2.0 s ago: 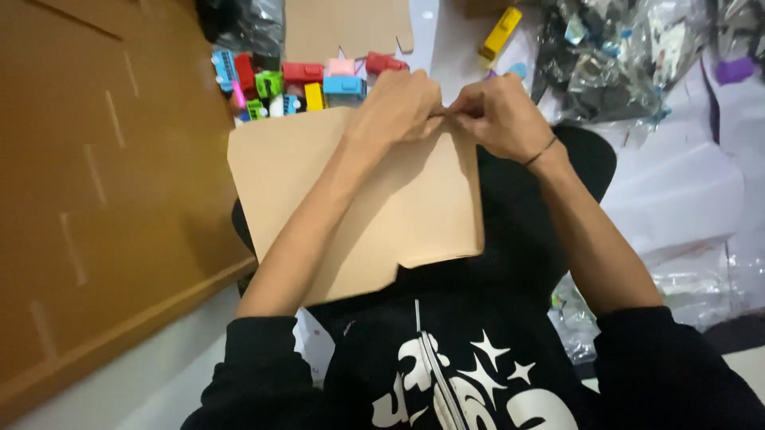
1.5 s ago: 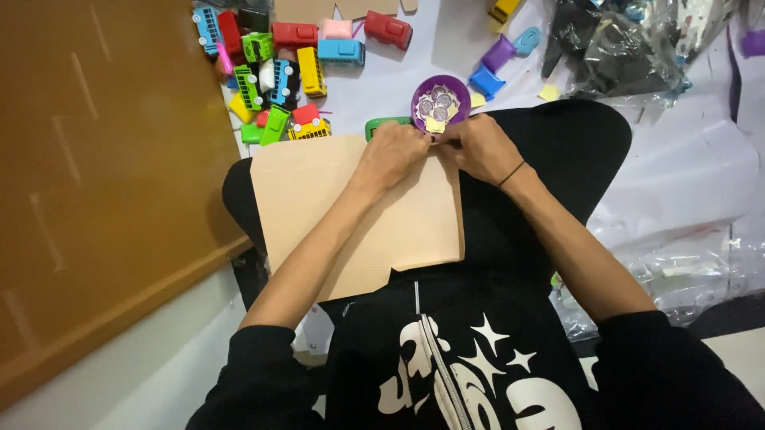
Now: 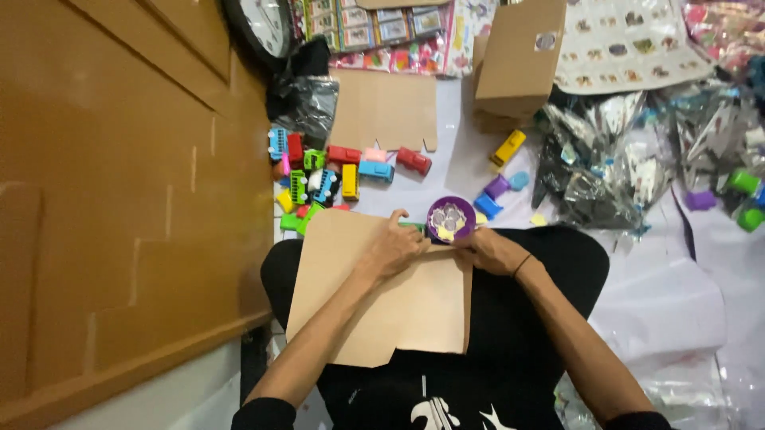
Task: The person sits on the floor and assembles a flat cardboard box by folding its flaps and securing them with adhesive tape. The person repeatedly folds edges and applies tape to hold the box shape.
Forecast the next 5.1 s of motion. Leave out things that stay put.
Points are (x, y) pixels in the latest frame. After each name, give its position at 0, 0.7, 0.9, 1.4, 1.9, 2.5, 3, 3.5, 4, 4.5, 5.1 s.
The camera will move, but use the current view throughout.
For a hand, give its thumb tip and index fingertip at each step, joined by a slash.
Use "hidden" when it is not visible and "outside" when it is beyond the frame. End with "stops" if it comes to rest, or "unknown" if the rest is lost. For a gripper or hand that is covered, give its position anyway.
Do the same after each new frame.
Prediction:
brown cardboard box blank: (380, 290) (373, 278) (375, 279) (366, 271) (367, 290) (367, 291) (370, 282) (388, 234) (396, 204) (412, 230) (427, 239)
left hand: (420, 244)/(420, 246) (416, 234)/(422, 240) (416, 234)/(421, 237) (414, 230)/(426, 236) (436, 236)/(436, 239) (441, 237)/(435, 241) (428, 238)/(427, 238) (311, 206)/(302, 224) (358, 245)/(359, 231) (361, 243)/(359, 230) (367, 244)/(379, 229)
right hand: (462, 258)/(450, 254) (455, 252)/(465, 254) (455, 251)/(465, 255) (453, 252)/(462, 254) (446, 249)/(457, 250) (453, 255)/(458, 248) (459, 249)/(465, 247) (483, 238)/(473, 239) (496, 247)/(494, 252) (500, 227)/(470, 212) (466, 235)/(462, 223)

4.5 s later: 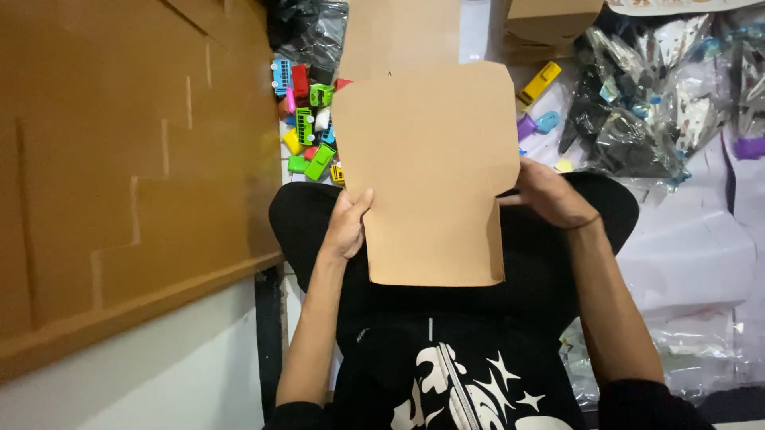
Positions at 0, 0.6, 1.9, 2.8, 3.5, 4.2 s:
brown cardboard box blank: (428, 173) (443, 183) (430, 207) (446, 216) (438, 216) (441, 227)
left hand: (372, 186)/(370, 172) (379, 187)/(392, 172) (387, 153)/(376, 144) (372, 139)/(388, 137) (404, 139)/(399, 144) (405, 146)/(407, 155)
right hand: (526, 171)/(494, 155) (488, 180)/(483, 166) (480, 145)/(487, 119) (495, 143)/(496, 124) (523, 120)/(482, 128) (475, 143)/(476, 138)

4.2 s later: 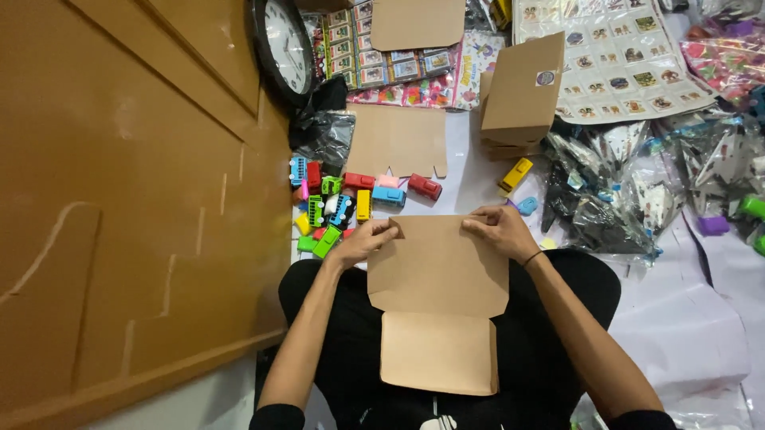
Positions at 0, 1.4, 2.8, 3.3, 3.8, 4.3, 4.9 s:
brown cardboard box blank: (438, 300) (441, 312) (443, 315) (437, 318) (441, 320) (431, 323) (447, 326)
left hand: (402, 228)/(404, 235) (386, 254)/(404, 247) (415, 259)/(417, 258) (401, 266)/(392, 267) (425, 268)/(416, 264) (416, 275)/(406, 273) (421, 272)/(416, 267)
right hand: (462, 225)/(463, 220) (493, 257)/(475, 254) (430, 271)/(436, 263) (452, 271)/(467, 261) (437, 267)/(441, 265) (458, 279)/(482, 266) (426, 267)/(434, 266)

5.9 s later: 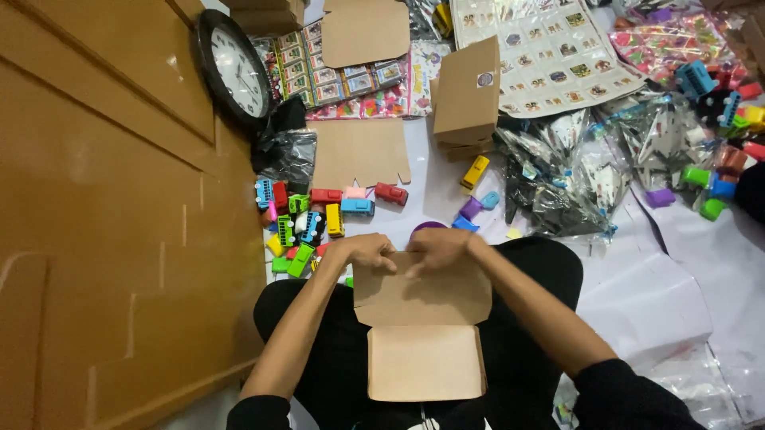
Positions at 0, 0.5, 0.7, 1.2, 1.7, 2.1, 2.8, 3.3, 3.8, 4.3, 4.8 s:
brown cardboard box blank: (423, 322) (428, 316) (411, 316) (419, 295) (416, 281) (406, 285) (404, 303) (393, 305) stops
left hand: (394, 269)/(387, 270) (394, 265)/(384, 267) (381, 262)/(373, 264) (365, 253)/(362, 249) (363, 238)/(353, 241) (358, 235)/(357, 241) (415, 255)/(409, 251) (424, 235)/(424, 235) (428, 243)/(432, 242) (427, 247)/(425, 241) (413, 232)/(415, 231)
right hand: (409, 275)/(422, 266) (414, 264)/(423, 256) (437, 255)/(444, 254) (442, 239)/(457, 239) (443, 225)/(457, 227) (444, 232)/(439, 208) (427, 235)/(429, 228) (438, 235)/(439, 236) (435, 236)/(434, 238) (421, 239)/(428, 237) (435, 237)/(439, 233)

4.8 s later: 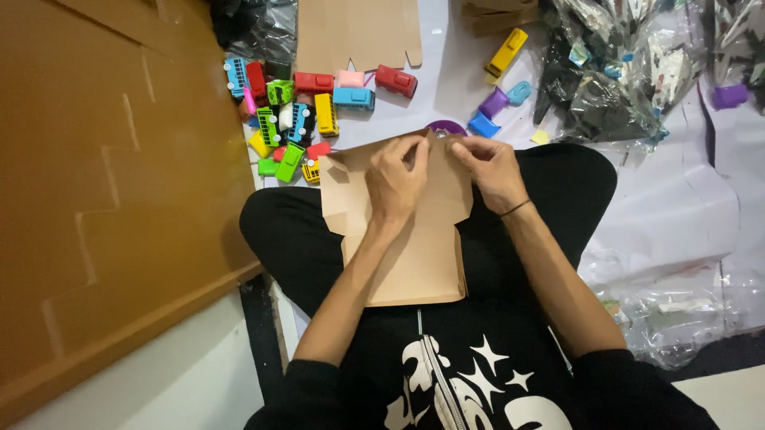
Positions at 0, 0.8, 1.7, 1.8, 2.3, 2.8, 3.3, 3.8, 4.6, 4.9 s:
brown cardboard box blank: (398, 221) (438, 202) (451, 246) (450, 249) (449, 255) (454, 251) (457, 255) (462, 227) (443, 146) (409, 102)
left hand: (424, 142)/(426, 140) (383, 132)/(399, 122) (412, 164)/(414, 154) (405, 190)/(410, 180) (412, 204)/(414, 203) (401, 215)/(399, 203) (403, 219)/(399, 204) (402, 194)/(399, 183) (384, 117)/(374, 111) (348, 130)/(334, 122)
right hand: (449, 147)/(454, 141) (445, 140)/(442, 121) (432, 182)/(418, 178) (435, 199)/(423, 197) (426, 213)/(427, 210) (425, 221)/(441, 202) (411, 213)/(425, 207) (440, 186)/(437, 184) (422, 93)/(414, 106) (507, 95)/(526, 74)

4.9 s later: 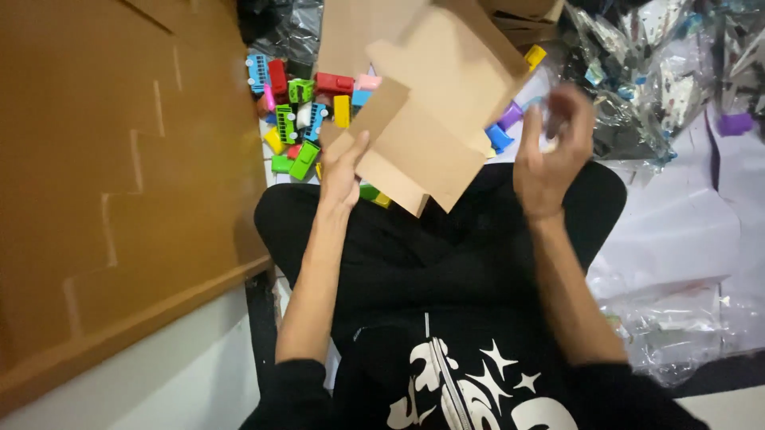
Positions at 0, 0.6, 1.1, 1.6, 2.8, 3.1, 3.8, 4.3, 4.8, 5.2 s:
brown cardboard box blank: (430, 107) (416, 124) (454, 141) (418, 159) (411, 164) (414, 160) (419, 170) (431, 163) (424, 165) (425, 168)
left hand: (369, 130)/(355, 123) (439, 235)/(428, 269) (471, 105)/(475, 35) (439, 117)/(436, 100) (438, 142)/(435, 123) (440, 136)/(440, 118) (441, 113)/(439, 120) (429, 124)/(446, 58) (422, 113)/(420, 107) (426, 120)/(430, 120)
right hand: (534, 104)/(554, 85) (469, 129)/(469, 114) (509, 88)/(497, 74) (456, 114)/(440, 103) (455, 141)/(459, 142) (452, 131)/(464, 131) (453, 147)/(455, 143) (482, 147)/(470, 141) (470, 140)/(452, 121) (461, 123)/(461, 117)

